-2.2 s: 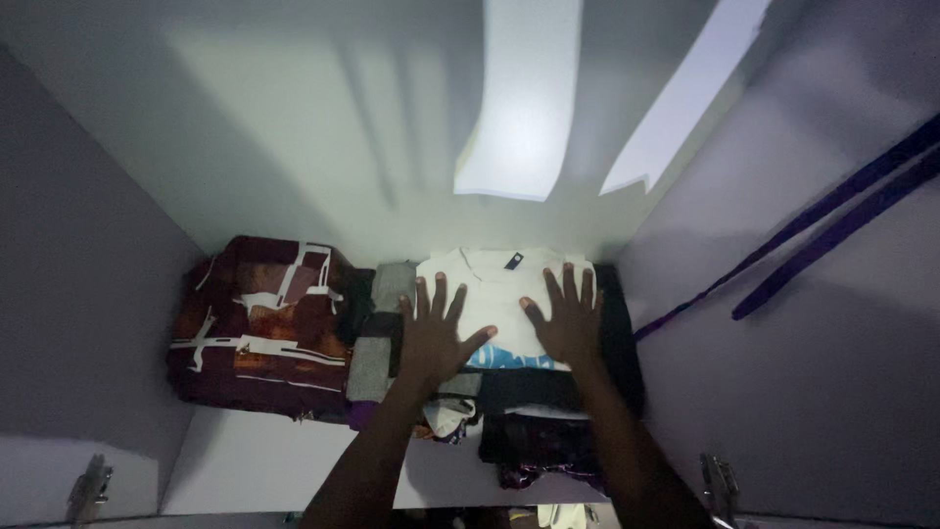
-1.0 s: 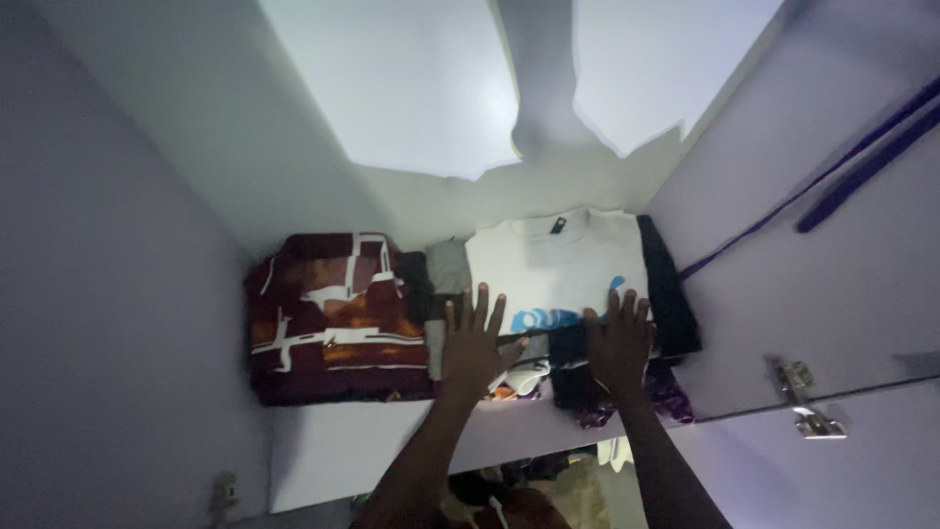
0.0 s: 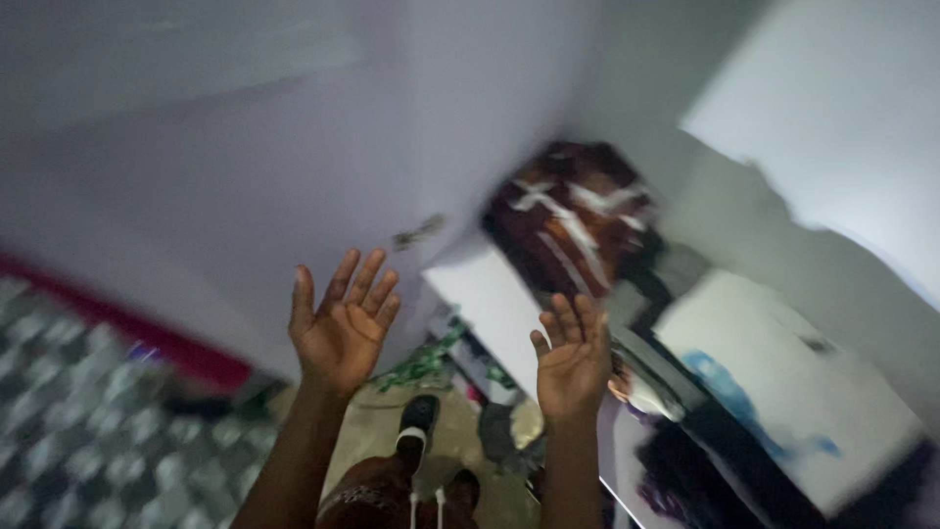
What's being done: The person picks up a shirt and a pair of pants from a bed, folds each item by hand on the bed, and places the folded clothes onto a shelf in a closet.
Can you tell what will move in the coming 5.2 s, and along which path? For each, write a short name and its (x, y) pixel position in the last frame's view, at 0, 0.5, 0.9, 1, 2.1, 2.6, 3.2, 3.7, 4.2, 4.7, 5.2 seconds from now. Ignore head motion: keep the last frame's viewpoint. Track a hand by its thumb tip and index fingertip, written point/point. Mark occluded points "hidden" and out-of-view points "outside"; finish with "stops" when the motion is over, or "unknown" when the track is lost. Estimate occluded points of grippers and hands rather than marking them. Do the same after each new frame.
left hand: (296, 277)/(356, 253) outside outside outside outside outside outside outside outside outside outside
right hand: (608, 319)/(580, 301) (225, 235)/(180, 229) outside outside outside outside outside outside outside outside outside

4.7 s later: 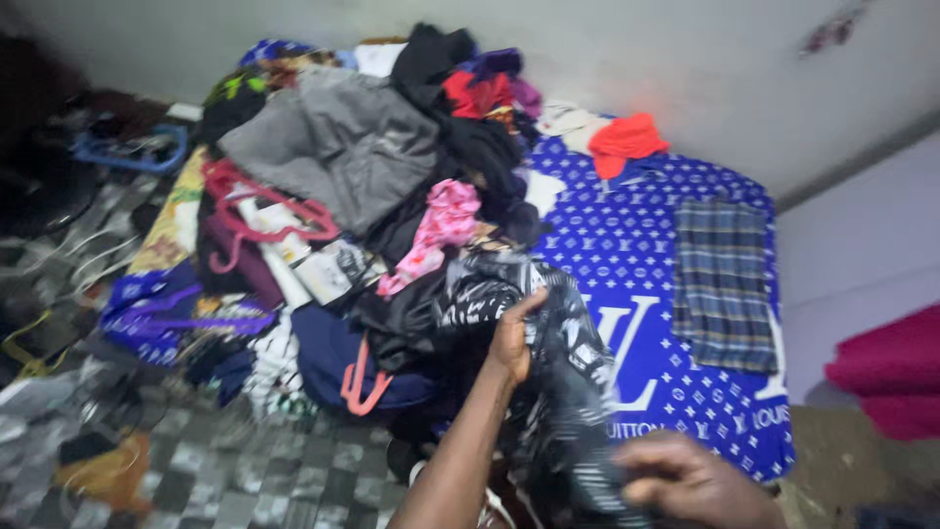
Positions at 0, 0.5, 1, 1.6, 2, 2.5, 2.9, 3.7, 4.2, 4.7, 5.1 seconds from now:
black and white patterned shirt: (546, 375) (607, 401) (647, 443) (702, 437) (645, 383) (692, 384) (750, 413) (823, 432) (712, 469) (713, 344) (643, 293)
left hand: (525, 286)/(558, 299) (667, 478)/(625, 469) (710, 437)/(734, 452) (798, 452)/(791, 461) (737, 347)/(779, 381) (839, 518)/(835, 471) (623, 371)/(621, 379) (742, 338)/(759, 350) (682, 383)/(687, 400) (653, 229)/(640, 229) (594, 322)/(574, 329)
right hand: (646, 483)/(623, 460) (696, 377)/(677, 375) (848, 473)/(827, 447) (916, 475)/(900, 435) (711, 460)/(707, 429) (748, 423)/(735, 394) (901, 409)/(865, 377) outside (890, 516)/(868, 490) (888, 320)/(871, 313) (701, 349)/(725, 351)

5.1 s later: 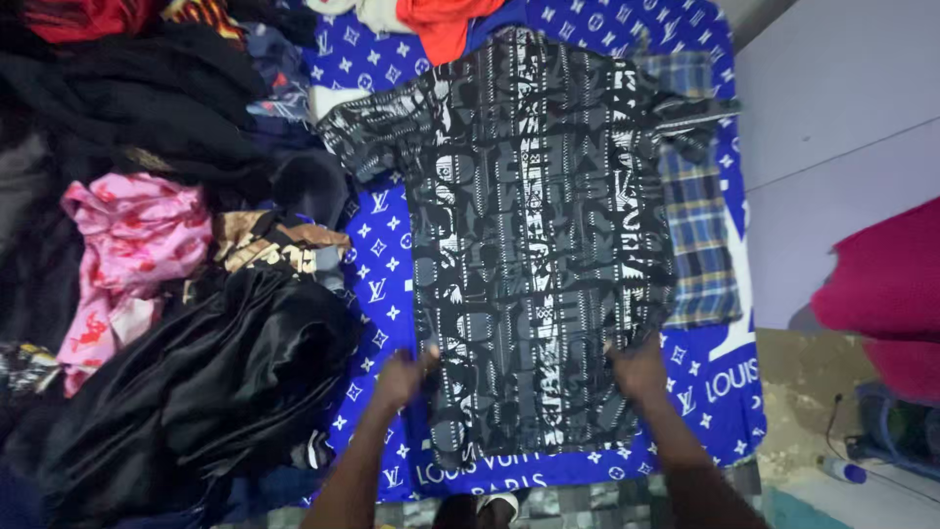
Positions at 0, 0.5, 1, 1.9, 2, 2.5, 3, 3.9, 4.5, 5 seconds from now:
black and white patterned shirt: (536, 250) (532, 239) (496, 296) (497, 228) (497, 228) (497, 225) (493, 236) (521, 258) (488, 243) (540, 237)
left hand: (434, 351)/(420, 356) (418, 379)/(422, 378) (388, 404)/(374, 400) (398, 133)/(388, 106) (396, 120)/(383, 94) (409, 107)/(401, 91) (411, 106)/(402, 105) (389, 384)/(388, 391) (475, 414)/(448, 368) (519, 464)/(485, 434)
right hand: (607, 344)/(651, 329) (634, 384)/(642, 381) (598, 416)/(608, 396) (529, 162)/(556, 127) (528, 163)/(553, 128) (528, 168)/(549, 131) (554, 139)/(580, 101) (387, 228)/(400, 209) (386, 136)/(386, 140) (509, 132)/(497, 135)

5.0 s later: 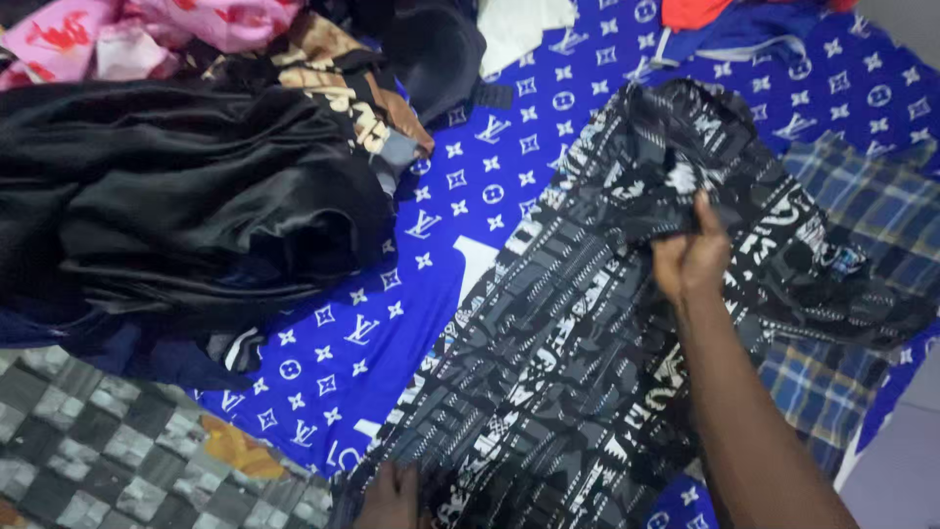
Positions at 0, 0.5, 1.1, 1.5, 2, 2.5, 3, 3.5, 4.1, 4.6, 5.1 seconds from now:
black and white patterned shirt: (617, 309) (620, 322) (568, 397) (539, 449) (513, 460) (502, 489) (517, 502) (514, 494) (517, 476) (511, 466) (502, 454)
left hand: (427, 508)/(416, 453) (403, 450)/(383, 432) outside outside outside outside outside outside outside outside outside
right hand: (703, 195)/(683, 184) (529, 397)/(529, 394) outside outside outside outside outside outside outside outside outside

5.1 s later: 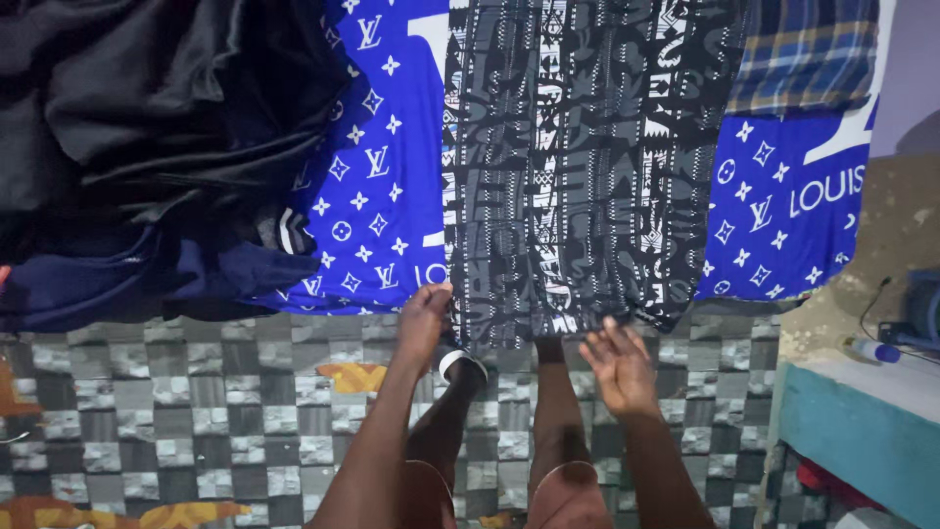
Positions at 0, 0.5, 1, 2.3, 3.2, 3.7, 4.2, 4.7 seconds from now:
black and white patterned shirt: (580, 162) (593, 157) (587, 144) outside outside outside outside outside
left hand: (448, 288)/(453, 293) (457, 292)/(453, 293) (466, 336)/(464, 330) outside outside outside outside outside
right hand: (610, 330)/(616, 329) (697, 277)/(733, 274) (700, 301)/(698, 276) (657, 210)/(660, 189) outside outside outside outside

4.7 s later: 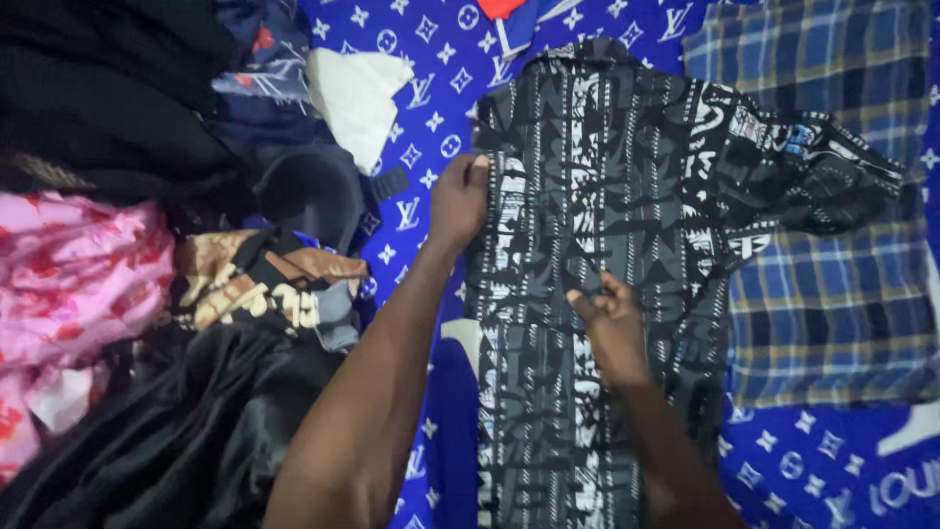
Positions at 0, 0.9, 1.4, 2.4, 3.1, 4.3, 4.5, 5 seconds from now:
black and white patterned shirt: (599, 279) (607, 322) (640, 329) (676, 380) (670, 438) outside outside (666, 505)
left hand: (480, 161)/(480, 162) (555, 330)/(508, 263) (758, 394)/(732, 347) (691, 343)/(673, 297) outside outside outside outside
right hand: (573, 305)/(604, 285) (633, 390)/(659, 368) outside/(780, 499) outside outside outside outside outside

